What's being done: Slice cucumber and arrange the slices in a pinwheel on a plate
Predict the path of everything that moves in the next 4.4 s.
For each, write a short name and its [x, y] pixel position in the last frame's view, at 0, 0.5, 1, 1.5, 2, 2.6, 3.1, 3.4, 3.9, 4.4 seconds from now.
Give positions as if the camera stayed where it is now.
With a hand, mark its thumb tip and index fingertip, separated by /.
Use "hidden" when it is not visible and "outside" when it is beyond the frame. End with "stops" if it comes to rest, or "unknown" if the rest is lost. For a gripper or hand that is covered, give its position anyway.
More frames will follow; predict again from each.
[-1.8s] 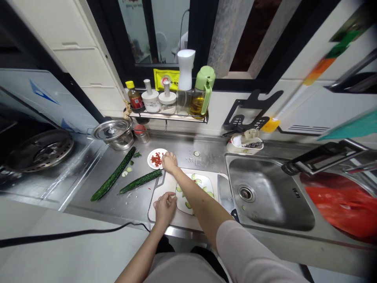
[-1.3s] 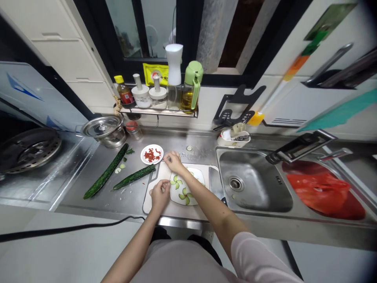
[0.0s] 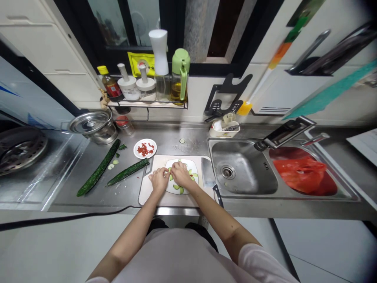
left hand: [168, 172]/[168, 172] [168, 173]/[168, 172] [168, 172]/[168, 172] [166, 172]/[166, 172] [168, 172]/[169, 173] [167, 173]/[168, 172] [168, 172]/[167, 172] [168, 172]/[168, 171] [168, 172]/[167, 171] [161, 178]/[160, 175]
right hand: [171, 172]/[171, 173] [173, 171]/[172, 173] [171, 172]/[171, 173] [185, 169]/[183, 169] [173, 170]/[172, 172] [171, 170]/[171, 171] [172, 171]/[172, 172] [171, 172]/[172, 173] [173, 171]/[173, 172] [200, 180]/[200, 176]

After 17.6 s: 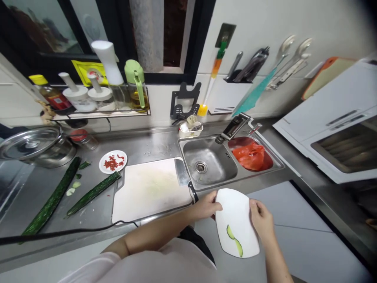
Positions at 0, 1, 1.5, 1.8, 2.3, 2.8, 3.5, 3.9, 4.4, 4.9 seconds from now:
white square plate: [237, 222] [198, 170] [153, 152] [151, 149] [150, 149] [153, 148] stops
cucumber slices: [234, 240] [236, 199] hidden hidden hidden hidden hidden hidden hidden hidden
left hand: [221, 209]/[226, 198] [187, 174]/[185, 164] [149, 158]/[143, 153] [147, 155]/[140, 151] [147, 155]/[140, 151] [147, 153]/[145, 153] [144, 159]/[145, 159] [144, 160]/[146, 161] [144, 159]/[140, 155] [139, 167]/[137, 162]
right hand: [251, 201]/[249, 202] [241, 193]/[239, 197] unknown

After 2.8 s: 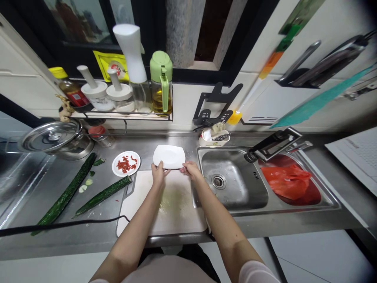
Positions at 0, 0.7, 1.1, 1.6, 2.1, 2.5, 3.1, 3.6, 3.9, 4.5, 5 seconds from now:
shorter cut cucumber: [104, 194] [104, 194] [104, 194] [104, 194] [104, 194] [105, 192] [107, 189] [115, 193] [135, 199] [139, 202] [139, 206]
black-handled cleaver: [195, 197] [195, 197] [195, 197] [195, 197] [195, 197] [195, 197] [199, 200] [200, 199] [201, 201] [196, 200] [181, 200]
left hand: [161, 161]/[159, 160] [157, 167]/[159, 166] [158, 167]/[159, 168] [158, 166]/[154, 160] [151, 177]/[149, 170] [115, 186]/[114, 180] [115, 191]/[116, 180] [125, 196]/[127, 183] [144, 204]/[148, 192] [149, 206]/[153, 193] [159, 202]/[163, 194]
right hand: [182, 164]/[183, 164] [183, 166]/[183, 165] [184, 167]/[183, 166] [185, 165]/[185, 164] [203, 186]/[202, 185] [207, 203]/[209, 205] [203, 209]/[206, 202] [204, 209]/[206, 201] [204, 209]/[207, 205] [198, 203]/[198, 203] [185, 204]/[184, 204]

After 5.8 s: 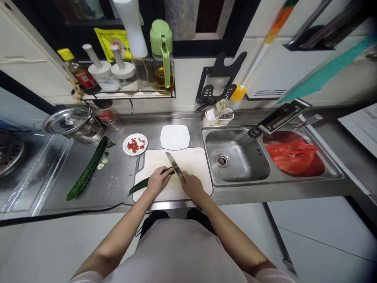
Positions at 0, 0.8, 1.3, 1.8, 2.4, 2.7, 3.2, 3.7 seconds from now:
black-handled cleaver: [176, 167] [175, 169] [179, 176] [176, 172] [176, 173] [174, 170] [174, 170] [177, 175]
right hand: [183, 177]/[183, 176] [181, 182]/[181, 177] [186, 190]/[184, 186] [182, 184]/[180, 181] [182, 185]/[181, 182] [181, 182]/[179, 179] [180, 181]/[178, 178] [184, 186]/[182, 185]

